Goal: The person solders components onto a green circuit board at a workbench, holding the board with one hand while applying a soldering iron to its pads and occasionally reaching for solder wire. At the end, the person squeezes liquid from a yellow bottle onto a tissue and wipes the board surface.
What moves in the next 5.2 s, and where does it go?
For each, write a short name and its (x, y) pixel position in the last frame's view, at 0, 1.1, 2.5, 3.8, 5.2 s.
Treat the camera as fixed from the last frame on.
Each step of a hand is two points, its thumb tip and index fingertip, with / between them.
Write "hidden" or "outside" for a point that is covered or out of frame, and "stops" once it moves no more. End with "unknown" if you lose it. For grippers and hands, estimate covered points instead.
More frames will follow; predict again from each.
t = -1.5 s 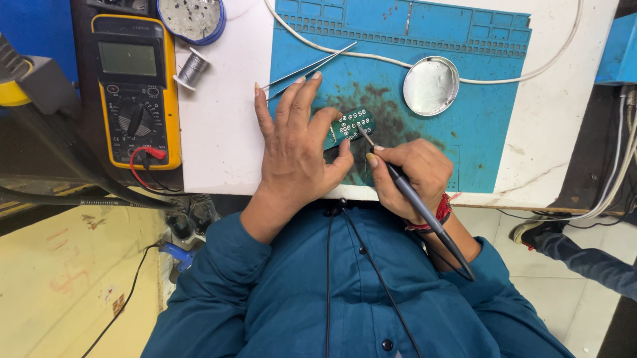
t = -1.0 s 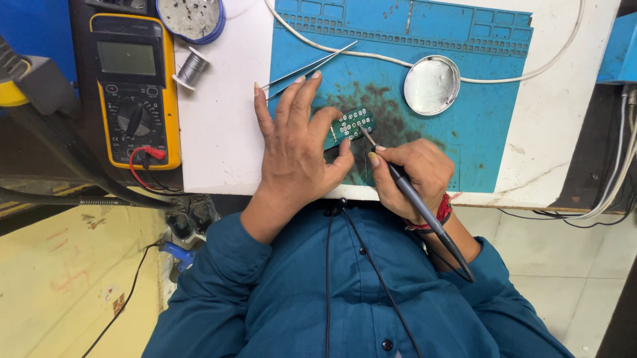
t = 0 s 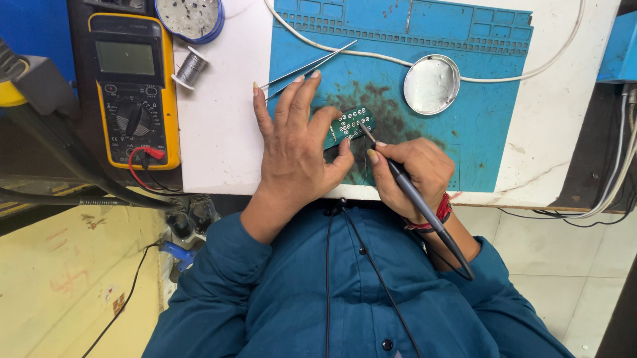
left hand: (348, 143)/(333, 118) (347, 143)/(333, 116) (347, 144)/(338, 122) (349, 145)/(343, 135) (348, 143)/(342, 135)

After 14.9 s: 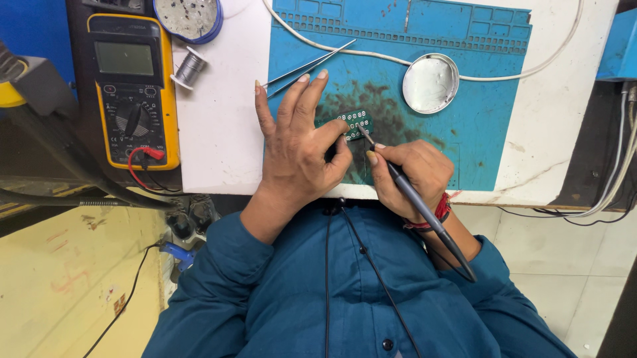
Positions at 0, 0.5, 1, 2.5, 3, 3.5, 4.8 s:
grey soldering iron: (411, 193) (456, 160) (468, 157) (473, 142) (460, 205) (470, 179) (428, 188)
left hand: (346, 140)/(341, 133) (346, 142)/(339, 127) (350, 142)/(337, 106) (347, 139)/(339, 103) (347, 138)/(339, 102) (347, 138)/(340, 103) (352, 143)/(342, 113)
right hand: (371, 152)/(381, 150) (434, 134)/(430, 131) (446, 130)/(435, 129) (493, 128)/(454, 126) (410, 166)/(416, 157) (446, 154)/(445, 142) (386, 155)/(393, 149)

